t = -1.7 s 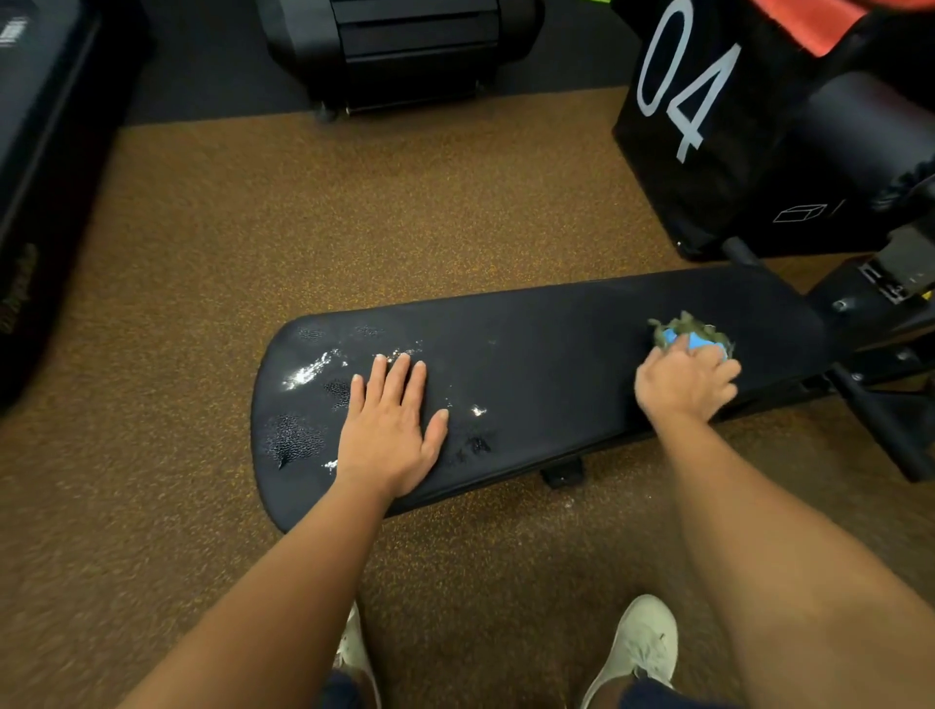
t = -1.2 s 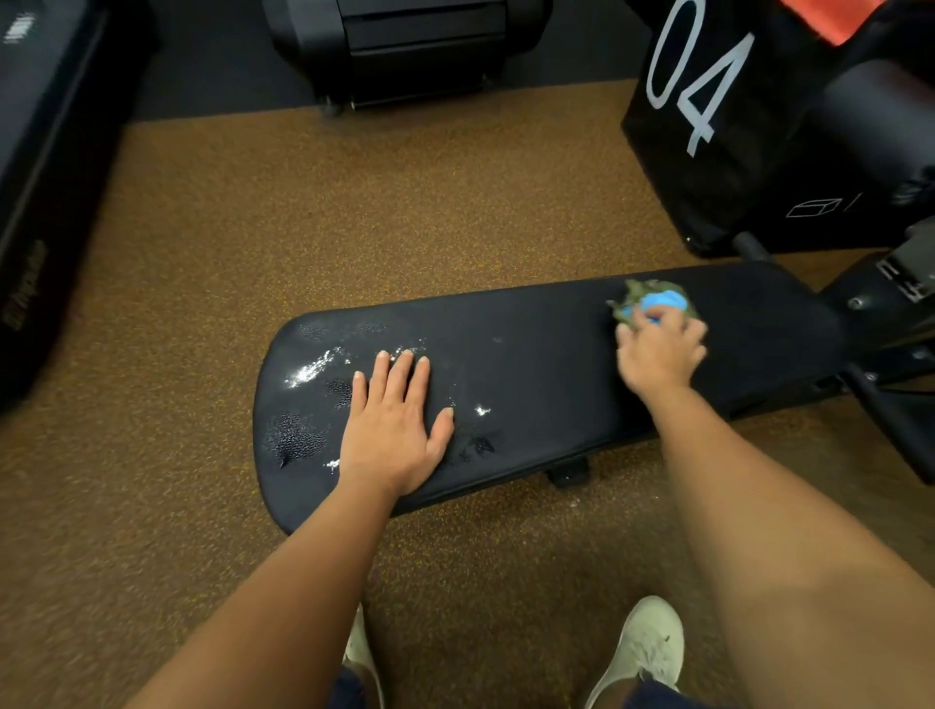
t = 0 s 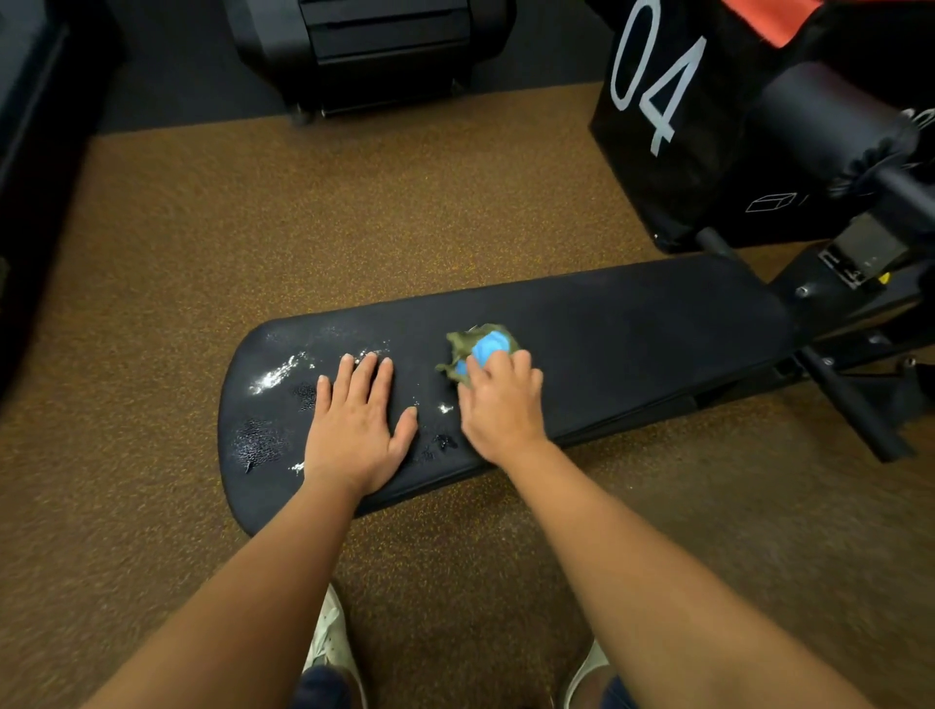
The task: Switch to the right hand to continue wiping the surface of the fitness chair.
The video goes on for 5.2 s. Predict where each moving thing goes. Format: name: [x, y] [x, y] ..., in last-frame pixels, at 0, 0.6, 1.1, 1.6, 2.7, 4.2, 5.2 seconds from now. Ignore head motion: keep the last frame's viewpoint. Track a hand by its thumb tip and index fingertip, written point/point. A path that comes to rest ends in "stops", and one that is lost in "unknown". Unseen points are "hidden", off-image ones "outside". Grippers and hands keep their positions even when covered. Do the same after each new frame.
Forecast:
blue and olive green cleaning cloth: [484, 355] [466, 363] [463, 340] [466, 375] [440, 424] [482, 445] [461, 364]
left hand: [412, 406]/[383, 359] [403, 403]/[376, 361] [389, 401]/[367, 358] [374, 406]/[353, 367] [357, 411]/[340, 373] stops
right hand: [463, 386]/[477, 369] [448, 395]/[454, 371] [442, 364]/[453, 344] [426, 405]/[440, 384] [420, 478]/[420, 433] [499, 459]/[445, 459] [452, 394]/[448, 385]

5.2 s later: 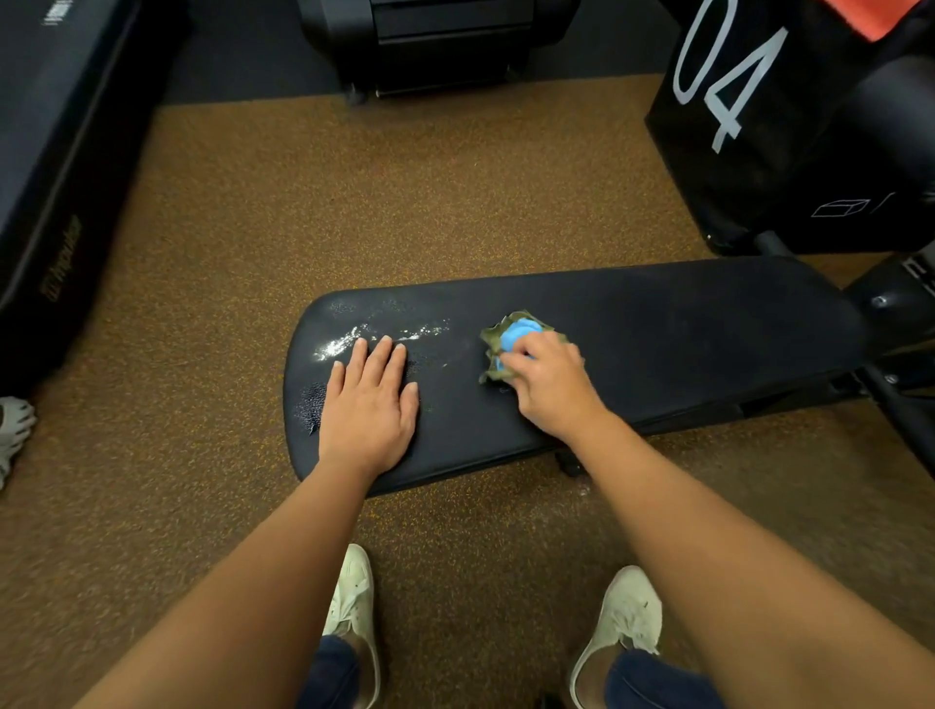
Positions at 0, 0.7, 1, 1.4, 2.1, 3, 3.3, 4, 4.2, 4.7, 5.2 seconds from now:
blue and olive green cleaning cloth: [520, 348] [486, 336] [506, 307] [511, 296] [466, 324] [537, 309] [517, 352] [526, 378] [559, 355] [557, 329] [494, 333]
right hand: [509, 377]/[504, 368] [462, 377]/[457, 365] [470, 326]/[472, 315] [472, 315]/[473, 303] [455, 356]/[452, 340] [527, 330]/[526, 324] [497, 389]/[496, 377] [516, 411]/[504, 405] [548, 384]/[535, 376] [526, 340]/[528, 338] [467, 354]/[477, 315]

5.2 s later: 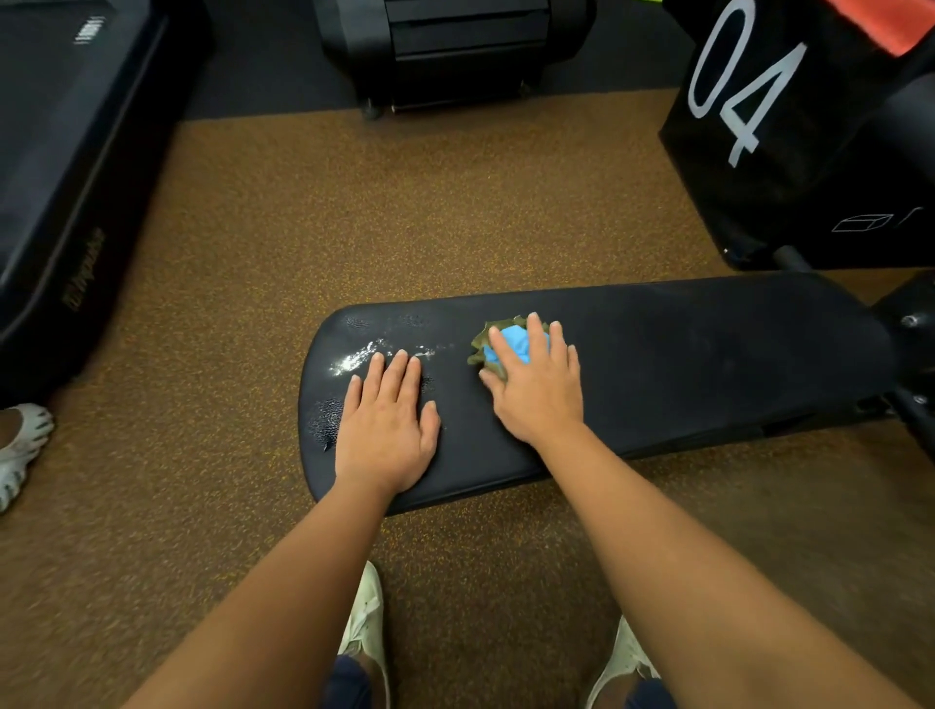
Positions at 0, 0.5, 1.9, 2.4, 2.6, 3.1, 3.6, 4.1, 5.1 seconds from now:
blue and olive green cleaning cloth: [511, 349] [553, 308] [460, 319] [444, 335] [476, 312] [466, 327] [442, 338] [465, 310] [497, 291]
left hand: [431, 401]/[412, 356] [431, 400]/[412, 355] [420, 402]/[390, 361] [419, 404]/[389, 362] [419, 405]/[391, 363] [416, 412]/[389, 367] stops
right hand: [484, 371]/[494, 331] [537, 336]/[533, 301] [437, 351]/[431, 323] [440, 370]/[414, 347] [474, 340]/[463, 314] [455, 367]/[438, 341] [449, 369]/[425, 345] [488, 335]/[464, 306] [513, 318]/[502, 297]

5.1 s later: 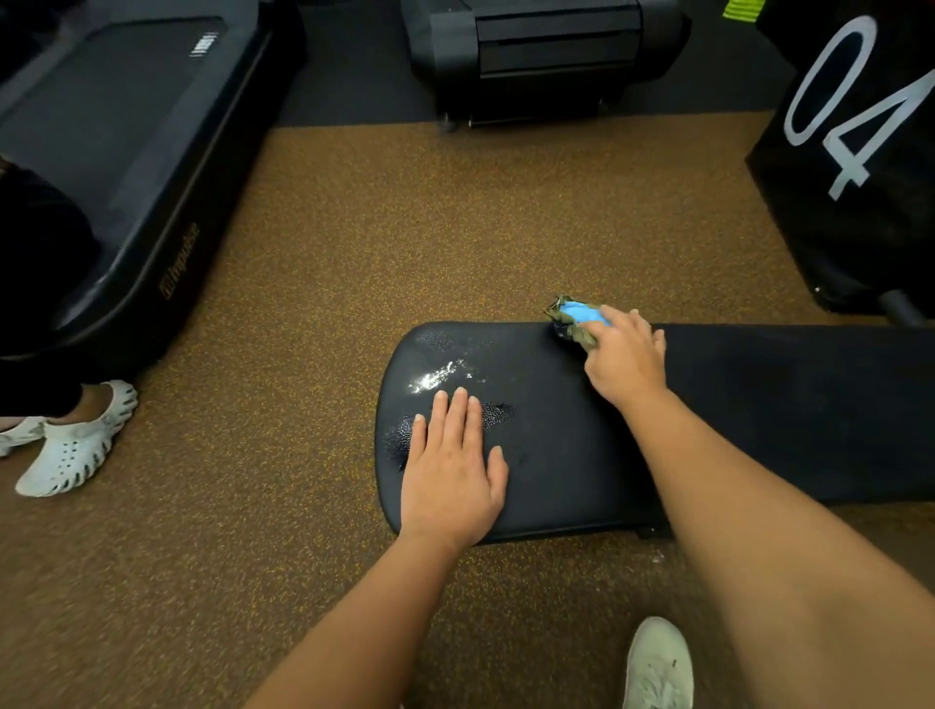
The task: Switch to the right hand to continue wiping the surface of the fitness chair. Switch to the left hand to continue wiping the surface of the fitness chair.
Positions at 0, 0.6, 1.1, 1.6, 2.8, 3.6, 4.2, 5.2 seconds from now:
blue and olive green cleaning cloth: [583, 320] [605, 317] [595, 317] [523, 320] [464, 313] [466, 322] [418, 336] [514, 351]
left hand: [497, 445]/[470, 395] [493, 450]/[470, 397] [491, 452]/[470, 398] [491, 452]/[470, 398] [491, 454]/[469, 402] [489, 454]/[469, 402] [488, 454]/[471, 408] [487, 464]/[464, 408]
right hand: [598, 350]/[586, 327] [609, 349]/[600, 336] [605, 343]/[591, 333] [539, 348]/[520, 323] [480, 314]/[480, 312] [450, 336]/[443, 320] [417, 366]/[392, 344] [522, 387]/[512, 345]

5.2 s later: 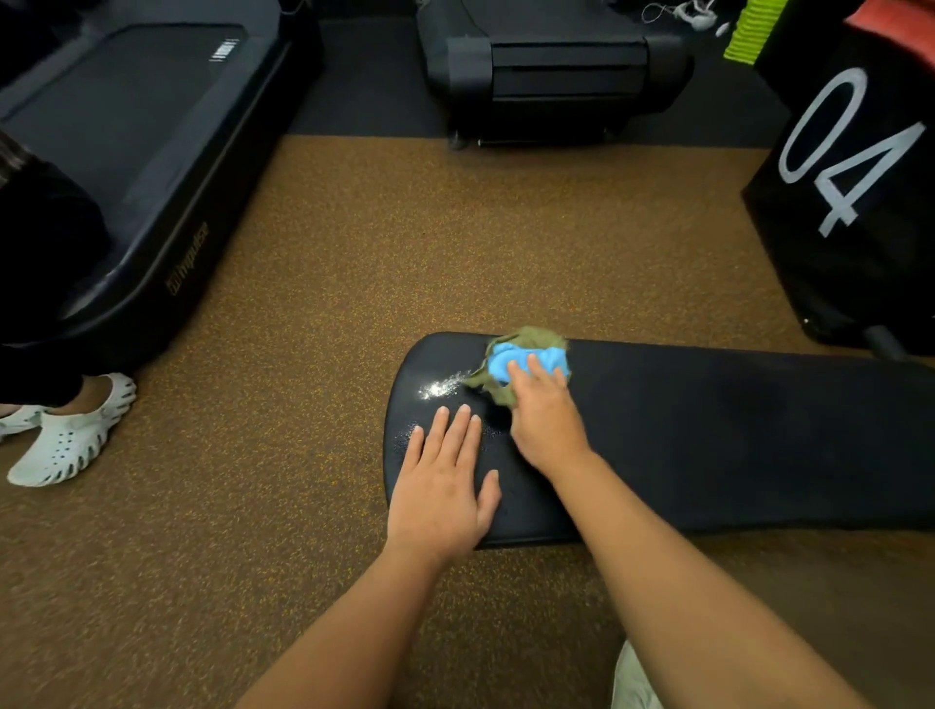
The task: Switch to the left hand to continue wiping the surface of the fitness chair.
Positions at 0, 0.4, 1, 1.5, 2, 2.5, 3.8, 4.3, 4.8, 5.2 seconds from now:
blue and olive green cleaning cloth: [522, 363] [525, 382] [496, 382] [476, 391] [471, 382] [488, 397] [468, 379] [448, 370] [440, 370] [471, 388]
left hand: [493, 470]/[472, 415] [516, 422]/[518, 358] [482, 410]/[505, 372] [515, 435]/[515, 396] [518, 411]/[524, 365] [539, 430]/[529, 390] [497, 414]/[499, 372] [490, 403]/[497, 358] [481, 394]/[473, 355] [525, 421]/[512, 367]
right hand: [527, 397]/[520, 357] [548, 434]/[556, 390] [550, 431]/[569, 395] [550, 433]/[563, 399] [533, 438]/[558, 390] [545, 436]/[573, 391] [582, 437]/[612, 399] stops

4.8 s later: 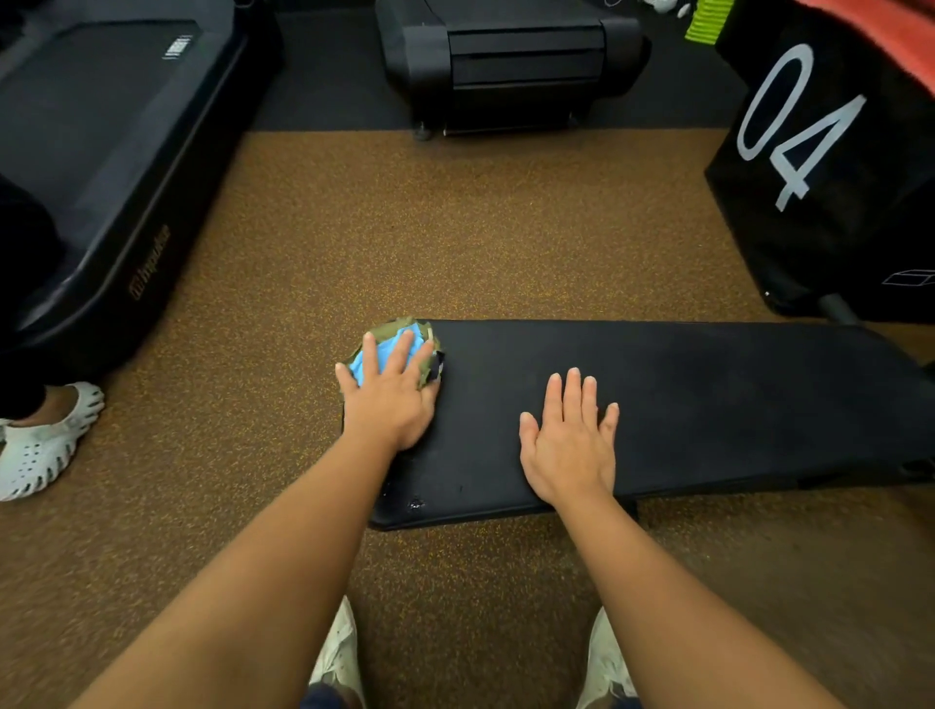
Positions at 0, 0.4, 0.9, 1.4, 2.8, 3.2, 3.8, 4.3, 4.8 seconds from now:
blue and olive green cleaning cloth: [394, 357] [424, 372] [429, 363] [433, 363] [372, 364] [354, 369] [411, 417] [399, 420] [393, 438]
left hand: [435, 377]/[427, 340] [477, 400]/[464, 349] [454, 384]/[454, 356] [475, 381]/[473, 371] [399, 398]/[380, 347] [376, 403]/[366, 353] [435, 467]/[428, 403] [429, 460]/[414, 405] [423, 490]/[398, 428]

